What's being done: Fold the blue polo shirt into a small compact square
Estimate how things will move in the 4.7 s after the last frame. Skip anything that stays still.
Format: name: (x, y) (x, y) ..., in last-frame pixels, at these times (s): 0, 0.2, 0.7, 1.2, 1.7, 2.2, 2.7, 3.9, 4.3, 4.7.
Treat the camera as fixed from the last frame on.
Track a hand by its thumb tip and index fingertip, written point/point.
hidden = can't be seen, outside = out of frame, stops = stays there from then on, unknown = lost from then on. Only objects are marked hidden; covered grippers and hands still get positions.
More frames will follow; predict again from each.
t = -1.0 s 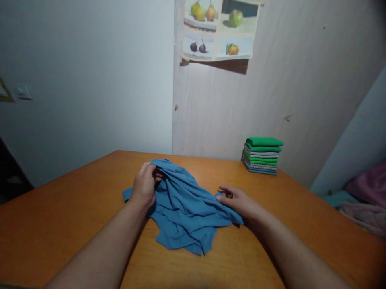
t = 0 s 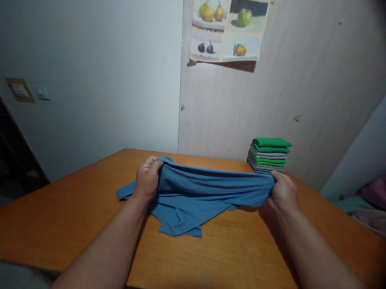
blue polo shirt: (199, 193) (197, 205) (198, 210) (199, 196) (203, 200) (202, 201) (204, 199) (208, 203) (214, 203) (215, 205)
right hand: (271, 171)/(271, 172) (255, 174)/(256, 177) (227, 200)/(227, 197) unknown

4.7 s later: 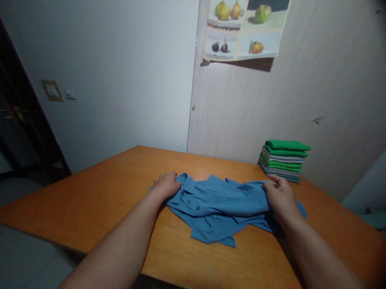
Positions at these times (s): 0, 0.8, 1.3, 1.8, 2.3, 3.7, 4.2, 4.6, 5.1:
blue polo shirt: (223, 206) (223, 208) (224, 209) (218, 208) (224, 216) (252, 207) (263, 209) (251, 168) (220, 159)
right hand: (264, 183)/(269, 174) (251, 187)/(249, 190) (269, 174)/(262, 179) (242, 194)/(241, 195) (293, 168)/(280, 173) (281, 174)/(283, 177) (301, 174)/(300, 176) (349, 129)/(338, 128) outside

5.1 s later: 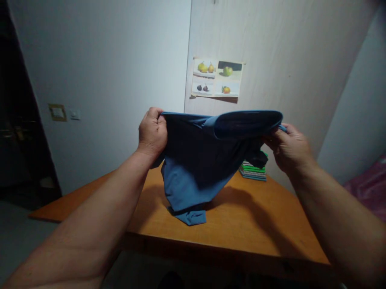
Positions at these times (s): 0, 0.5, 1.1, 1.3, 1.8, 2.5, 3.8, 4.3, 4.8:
blue polo shirt: (202, 161) (223, 218) (195, 180) (196, 182) (196, 182) (189, 175) (198, 194) (205, 149) (205, 209)
left hand: (165, 117)/(167, 117) (172, 194)/(164, 200) (181, 186)/(178, 188) (189, 202)/(184, 196) unknown
right hand: (269, 128)/(271, 128) (273, 180)/(272, 183) (234, 181)/(235, 182) (221, 196)/(222, 197) (218, 189)/(219, 193) (214, 184)/(213, 187) (249, 222)/(249, 225) (271, 143)/(270, 136) (267, 224)/(262, 223)

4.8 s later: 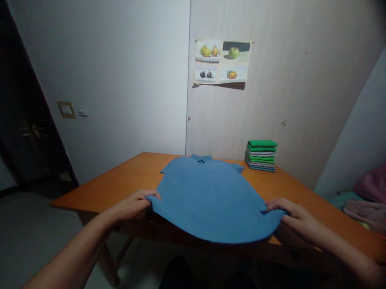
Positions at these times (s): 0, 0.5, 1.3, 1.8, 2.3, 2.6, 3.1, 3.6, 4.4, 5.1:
blue polo shirt: (210, 199) (211, 213) (198, 207) (198, 203) (199, 197) (199, 194) (200, 189) (202, 187) (204, 194) (203, 193)
left hand: (154, 203)/(160, 206) (161, 213)/(161, 216) (159, 173)/(156, 176) (152, 162)/(150, 159) (184, 167)/(181, 166) (196, 167)/(193, 166) (210, 163)/(208, 161) (209, 162)/(211, 161) (210, 162)/(211, 162) (220, 165)/(221, 166)
right hand: (274, 214)/(269, 212) (278, 229)/(262, 223) (220, 194)/(222, 185) (222, 197)/(222, 187) (222, 197)/(222, 186) (222, 196)/(221, 185) (221, 195)/(221, 183) (224, 193)/(223, 184) (241, 166)/(244, 168) (257, 170)/(262, 179)

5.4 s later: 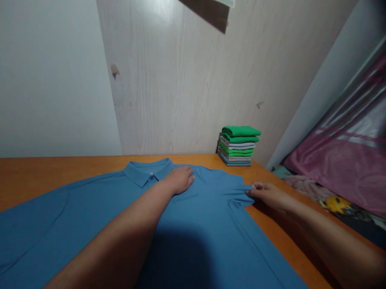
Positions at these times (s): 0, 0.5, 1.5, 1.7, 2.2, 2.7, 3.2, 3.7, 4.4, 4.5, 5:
blue polo shirt: (164, 233) (164, 229) (161, 232) (158, 231) (159, 234) (158, 233) (159, 231) (158, 230) (158, 233) (158, 233) (158, 237)
left hand: (195, 178)/(194, 174) (196, 177)/(197, 172) (200, 169)/(201, 172) (191, 158)/(198, 166) (192, 175)/(196, 167) (186, 169)/(188, 165) (193, 182)/(188, 181) (189, 180)/(188, 179) (184, 177)/(185, 175) (185, 176)/(186, 176) (203, 180)/(205, 179)
right hand: (245, 192)/(254, 195) (241, 180)/(250, 189) (229, 165)/(231, 164) (215, 182)/(213, 182) (243, 216)/(234, 207) (239, 214)/(237, 215) (212, 171)/(208, 172) unknown

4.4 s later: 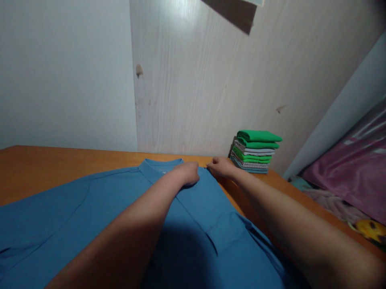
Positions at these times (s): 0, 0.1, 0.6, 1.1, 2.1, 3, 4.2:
blue polo shirt: (168, 233) (167, 233) (169, 238) (169, 238) (169, 238) (169, 238) (156, 279)
left hand: (196, 179)/(197, 177) (198, 178)/(199, 177) (216, 184)/(218, 183) (222, 195)/(218, 180) (203, 177)/(202, 176) (204, 175)/(198, 176) outside
right hand: (208, 166)/(212, 168) (208, 168)/(214, 170) (233, 200)/(242, 203) (253, 206)/(252, 207) (209, 178)/(212, 170) (200, 216)/(202, 192) (204, 213)/(203, 192)

